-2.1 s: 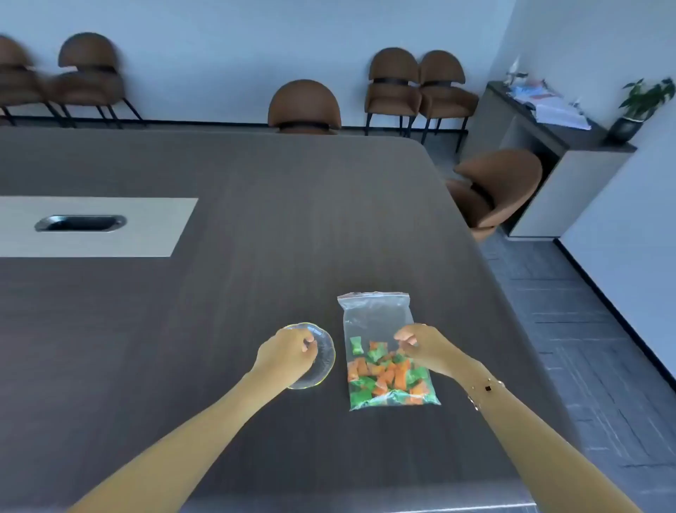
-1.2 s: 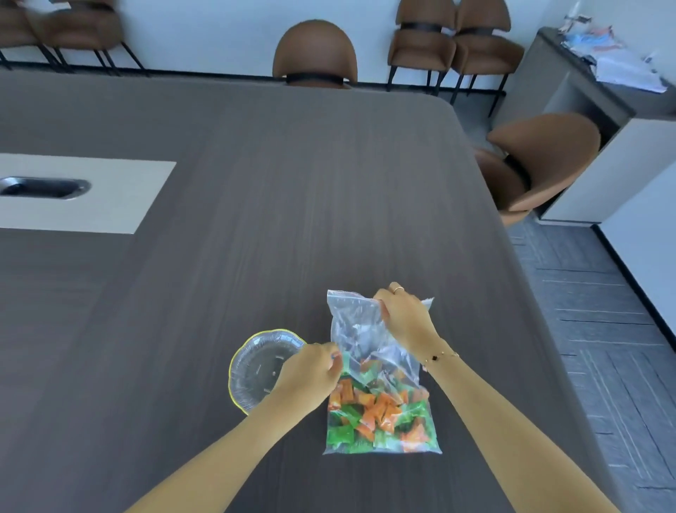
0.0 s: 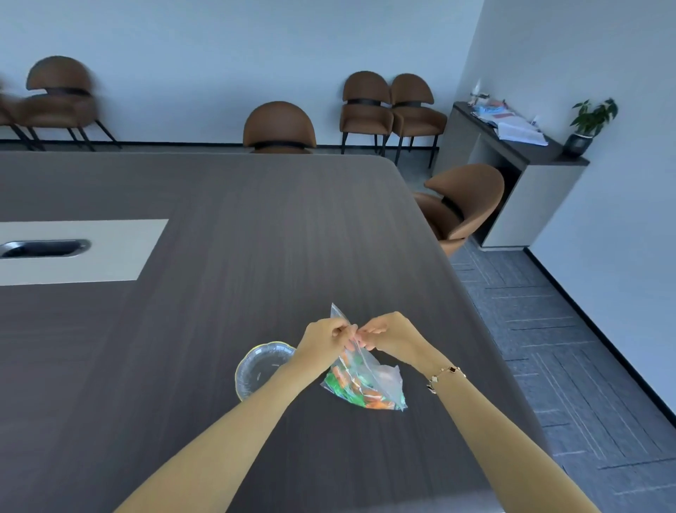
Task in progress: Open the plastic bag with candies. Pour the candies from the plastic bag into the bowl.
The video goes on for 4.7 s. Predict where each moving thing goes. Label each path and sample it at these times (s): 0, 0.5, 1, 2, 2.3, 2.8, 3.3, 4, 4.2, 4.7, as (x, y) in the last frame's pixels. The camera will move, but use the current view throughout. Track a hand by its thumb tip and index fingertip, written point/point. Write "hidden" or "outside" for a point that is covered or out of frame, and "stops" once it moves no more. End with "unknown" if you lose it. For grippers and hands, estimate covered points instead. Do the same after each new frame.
clear plastic zip bag: (362, 370) (363, 369) (367, 366) (354, 359) (354, 349) (317, 357) (291, 386) (271, 385) (266, 388) (261, 394)
pile of orange and green candies: (362, 390) (364, 391) (366, 393) (359, 386) (359, 382) (333, 396) (306, 413) (279, 421) (271, 423) (265, 414)
left hand: (353, 324)/(351, 340) (343, 347)/(339, 359) (328, 350)/(313, 357) (309, 330)/(309, 348) (302, 370)/(302, 361) (331, 411)/(317, 352) (306, 422)/(305, 407) (286, 416)/(284, 408) (280, 417)/(272, 405) (273, 425)/(271, 400)
right hand: (361, 334)/(359, 343) (384, 319)/(382, 319) (398, 309)/(399, 307) (363, 382)/(371, 357) (367, 347)/(362, 352) (336, 340)/(328, 350) (307, 360)/(313, 370) (284, 394)/(291, 404) (287, 405)/(290, 405) (275, 398)/(278, 408)

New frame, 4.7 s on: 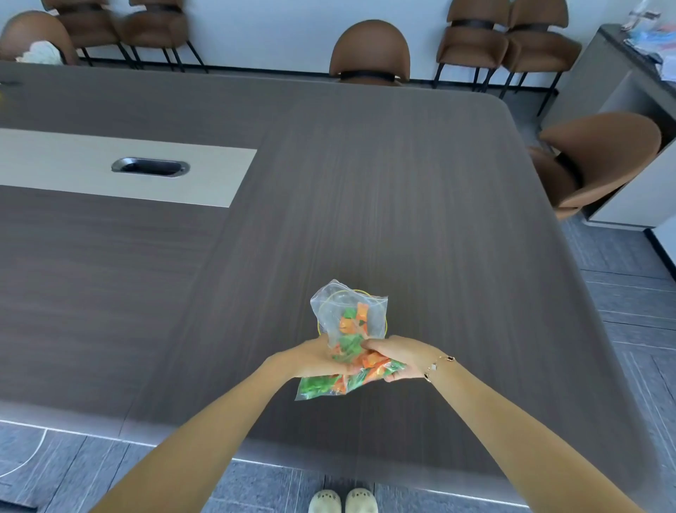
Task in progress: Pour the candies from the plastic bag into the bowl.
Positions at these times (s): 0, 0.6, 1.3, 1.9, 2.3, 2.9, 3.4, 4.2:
clear plastic zip bag: (349, 341) (350, 326) (353, 322) (355, 317) (355, 307) (358, 302) (360, 292) (303, 216)
pile of orange and green candies: (350, 360) (348, 327) (346, 327) (351, 326) (351, 319) (354, 326) (355, 330) (353, 324)
left hand: (362, 373)/(357, 347) (351, 383)/(346, 326) (330, 337)/(332, 326) (313, 304)/(315, 304) (320, 285)/(318, 286) (329, 263)/(319, 270) (335, 240)/(320, 249) (262, 223)/(255, 215)
right hand: (363, 347)/(363, 357) (369, 344)/(365, 344) (399, 328)/(393, 331) (377, 295)/(394, 321) (381, 300)/(403, 300) (386, 279)/(407, 283) (389, 260)/(414, 258) (331, 215)/(332, 213)

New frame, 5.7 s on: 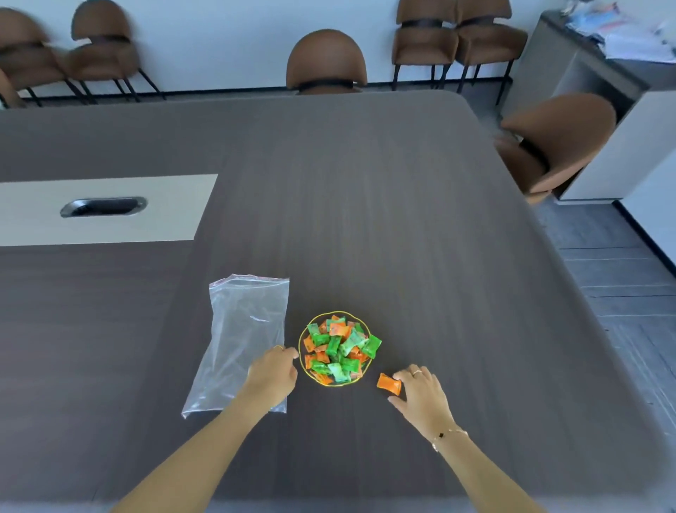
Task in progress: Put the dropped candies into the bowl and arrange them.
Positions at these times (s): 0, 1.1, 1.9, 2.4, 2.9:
gold-rimmed glass bowl: (336, 350) (336, 350) (335, 349) (336, 351) (340, 318)
pile of orange and green candies: (337, 350) (337, 350) (335, 350) (336, 352) (339, 319)
orange wrapped candy: (389, 384) (315, 347) (315, 347) (316, 349) (318, 313)
left hand: (290, 362)/(295, 349) (285, 356)/(291, 354) (300, 349)/(299, 346) (301, 352)/(301, 354) (300, 319)/(300, 322)
right hand: (388, 392)/(392, 376) (374, 329)/(375, 321) (373, 345)/(372, 351) (378, 354)/(375, 356) (384, 323)/(380, 323)

